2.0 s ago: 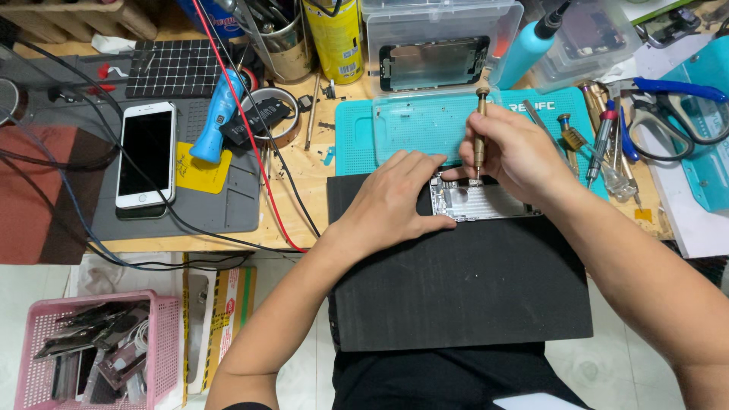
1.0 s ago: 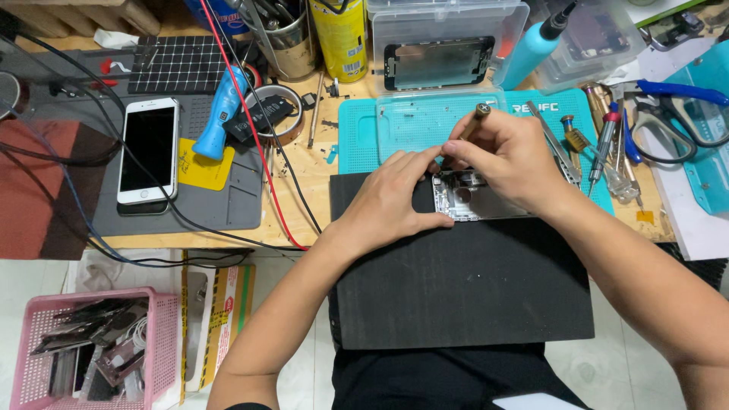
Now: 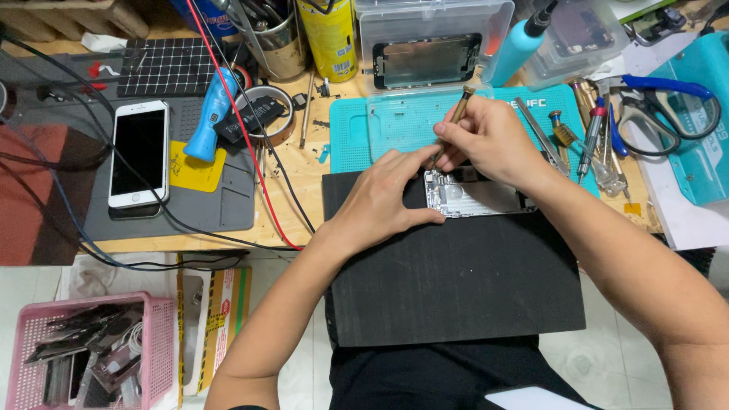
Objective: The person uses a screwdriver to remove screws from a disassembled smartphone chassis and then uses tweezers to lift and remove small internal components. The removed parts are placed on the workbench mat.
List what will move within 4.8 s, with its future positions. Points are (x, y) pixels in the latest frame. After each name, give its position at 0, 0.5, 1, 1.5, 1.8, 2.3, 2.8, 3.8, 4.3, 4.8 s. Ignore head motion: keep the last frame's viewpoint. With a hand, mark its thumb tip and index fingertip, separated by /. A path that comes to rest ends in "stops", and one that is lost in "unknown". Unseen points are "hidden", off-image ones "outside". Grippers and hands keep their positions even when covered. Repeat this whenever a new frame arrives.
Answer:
opened smartphone chassis: (480, 192) (478, 194) (487, 190) (466, 196) (460, 197) (484, 187) (484, 187) (500, 187) (442, 148) (393, 107)
brass precision screwdriver: (452, 125) (453, 126) (481, 139) (467, 175) (468, 170) (490, 90) (472, 76) (533, 111) (526, 129) (482, 174)
left hand: (440, 222)/(436, 145) (438, 221)/(437, 144) (435, 198)/(429, 182) (429, 199)/(423, 187) (433, 205)/(428, 188) (414, 181)/(405, 176) (436, 154)/(425, 144) (477, 223)/(479, 157) (418, 153)/(421, 129) (373, 122)/(371, 100)
right hand: (441, 124)/(446, 130) (444, 124)/(446, 130) (468, 152)/(462, 151) (451, 196)/(446, 177) (454, 196)/(459, 182) (470, 111)/(474, 112) (459, 94)/(465, 90) (513, 119)/(520, 135) (521, 145)/(520, 127) (478, 182)/(475, 169)

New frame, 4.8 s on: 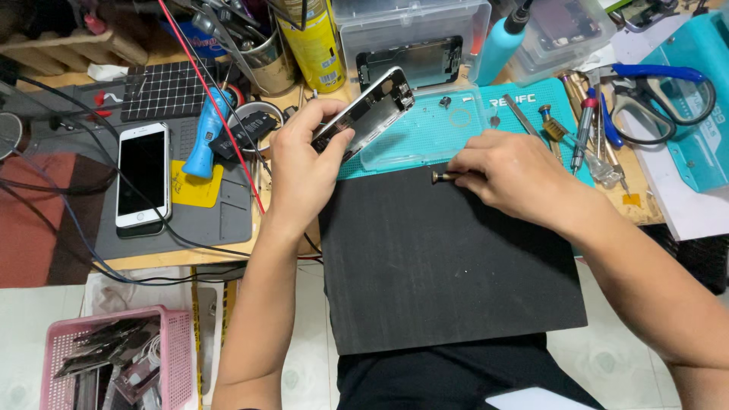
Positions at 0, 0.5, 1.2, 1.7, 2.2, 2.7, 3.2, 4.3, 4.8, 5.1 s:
opened smartphone chassis: (364, 116) (428, 129) (451, 154) (446, 159) (424, 182) (419, 183) stops
brass precision screwdriver: (458, 177) (478, 174) stops
perforated metal tweezers: hidden hidden (555, 177) (541, 113) (482, 144) (476, 144) (474, 152) (487, 131) (470, 143) (475, 134)
left hand: (347, 132)/(344, 111) (408, 140)/(411, 117) (432, 158)/(436, 135) (427, 160)/(425, 143) (408, 180)/(407, 162) (406, 179)/(403, 163) (406, 181)/(405, 170) (406, 175)/(400, 159) stops
right hand: (458, 184)/(455, 171) (521, 129)/(519, 118) (562, 179)/(561, 153) (557, 128)/(559, 90) (458, 155)/(461, 146) (451, 155)/(459, 153) (448, 163)/(455, 158) (459, 143)/(452, 134) (447, 158)/(439, 148) (452, 148)/(445, 139)

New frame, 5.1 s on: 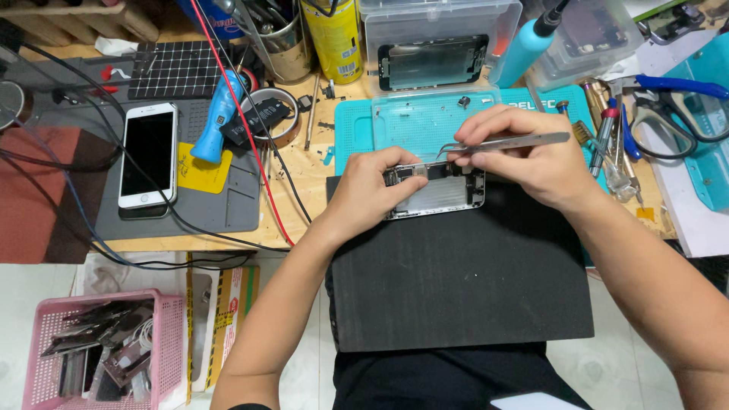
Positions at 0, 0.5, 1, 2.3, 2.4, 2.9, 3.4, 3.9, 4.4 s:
opened smartphone chassis: (433, 189) (432, 191) (432, 191) (432, 202) (439, 208) (429, 184) (427, 184) (382, 186) (361, 194)
perforated metal tweezers: (503, 143) (492, 158) (491, 158) (532, 117) (501, 114) (479, 150) (473, 153) (523, 82) (467, 113)
silver SIM card tray: hidden hidden hidden hidden hidden (449, 171) (449, 170) (486, 106) (457, 138)
left hand: (421, 181)/(414, 166) (422, 180)/(415, 168) (421, 181)/(414, 169) (421, 195)/(414, 174) (426, 199)/(426, 177) (438, 174)/(430, 139) (436, 174)/(428, 123) (381, 169)/(359, 128) (352, 182)/(331, 146)
right hand: (476, 156)/(469, 146) (460, 168)/(459, 165) (460, 169)/(461, 168) (501, 105)/(494, 124) (471, 133)/(469, 143) (461, 171)/(454, 168) (458, 172)/(456, 167) (488, 102)/(493, 97) (464, 126)/(458, 114)

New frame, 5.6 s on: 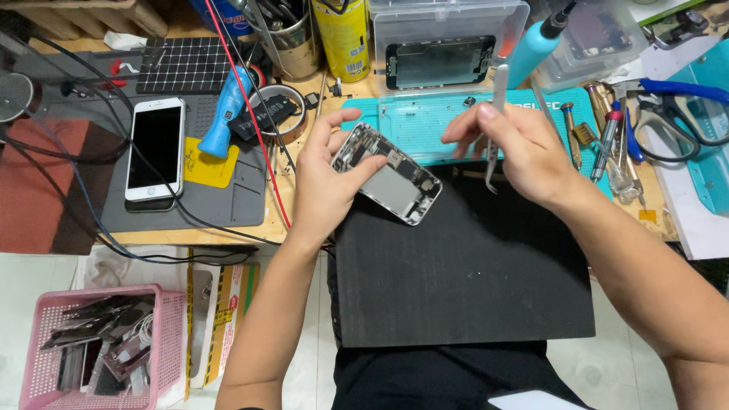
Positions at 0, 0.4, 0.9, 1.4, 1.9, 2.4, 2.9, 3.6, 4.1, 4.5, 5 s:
opened smartphone chassis: (387, 174) (394, 150) (405, 154) (410, 158) (410, 160) (409, 159) (407, 155) (403, 149) (418, 154) (390, 141) (435, 186)
perforated metal tweezers: (496, 125) (493, 140) (507, 145) (510, 148) (508, 149) (502, 146) (515, 142) (500, 150) (516, 128) (536, 122) (563, 112)
left hand: (382, 158)/(361, 117) (409, 165)/(399, 127) (419, 165)/(417, 133) (425, 171)/(422, 137) (425, 172)/(422, 138) (426, 170)/(422, 136) (421, 163)/(417, 135) (413, 155)/(409, 131) (416, 164)/(422, 143) (389, 147)/(392, 113) (433, 157)/(424, 166)
right hand: (485, 110)/(455, 137) (470, 150)/(463, 143) (483, 168)/(486, 149) (483, 164)/(490, 152) (480, 164)/(486, 155) (479, 162)/(486, 155) (485, 159)/(489, 141) (450, 170)/(445, 150) (434, 175)/(456, 146) (471, 144)/(472, 135) (642, 61)/(546, 112)

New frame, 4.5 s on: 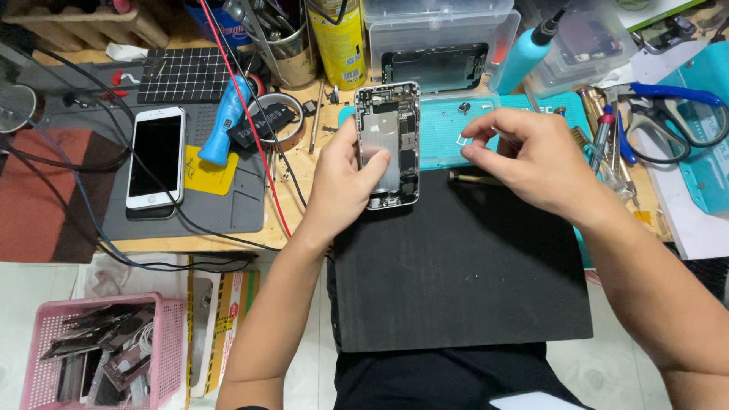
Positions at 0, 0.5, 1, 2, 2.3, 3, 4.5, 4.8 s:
opened smartphone chassis: (387, 146) (433, 189) (438, 182) (443, 206) (443, 205) (443, 201) (439, 211) (439, 210)
perforated metal tweezers: (530, 125) (554, 116) (549, 131) (537, 151) (535, 150) (530, 140) (520, 158) (518, 147)
left hand: (386, 151)/(389, 118) (430, 161)/(421, 170) (446, 155)/(442, 147) (448, 170)/(457, 157) (448, 170)/(454, 158) (448, 167)/(452, 156) (445, 170)/(446, 160) (444, 170)/(445, 158)
right hand: (468, 147)/(468, 139) (633, 65)/(540, 116) (522, 143)/(535, 131) (506, 159)/(514, 149) (503, 160)/(511, 146) (503, 153)/(513, 137) (488, 160)/(496, 151) (488, 152)/(498, 143)

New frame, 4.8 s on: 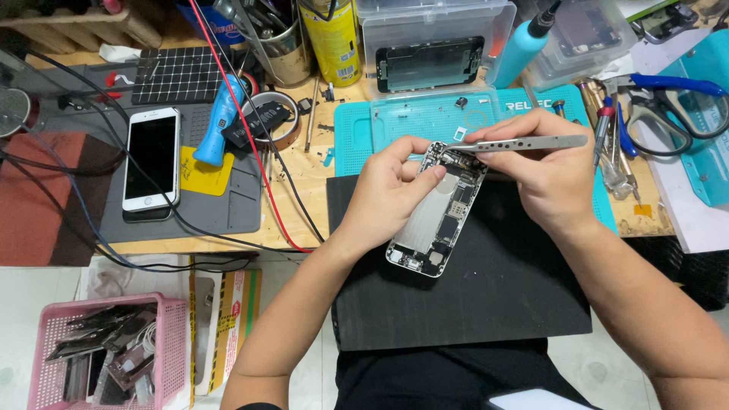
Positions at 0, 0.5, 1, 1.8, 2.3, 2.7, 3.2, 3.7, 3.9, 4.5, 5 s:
opened smartphone chassis: (436, 210) (437, 210) (416, 202) (438, 201) (447, 207) (436, 202) (435, 196) (435, 199) (429, 206) stops
brass precision screwdriver: (501, 178) (501, 178) (501, 178) (526, 159) (570, 116) (512, 128) (482, 128) (474, 143) (465, 142) (467, 144) (477, 140)
perforated metal tweezers: (516, 145) (511, 141) (528, 110) (518, 123) stops
left hand: (441, 170)/(442, 157) (441, 171)/(443, 159) (439, 166)/(431, 164) (460, 168)/(453, 159) (472, 193)/(462, 158) (458, 233)/(449, 166) (452, 226)/(448, 166) (454, 221)/(444, 171) (436, 187)/(438, 170) (425, 183)/(433, 173) (424, 182)/(433, 172)
right hand: (485, 152)/(495, 142) (489, 153)/(497, 138) (541, 139)/(545, 115) (509, 182)/(511, 172) (530, 143)/(535, 120) (489, 157)/(508, 100) (473, 163)/(473, 113) (455, 173)/(457, 131) (459, 172)/(450, 133) (455, 170)/(451, 124) (460, 170)/(454, 114)

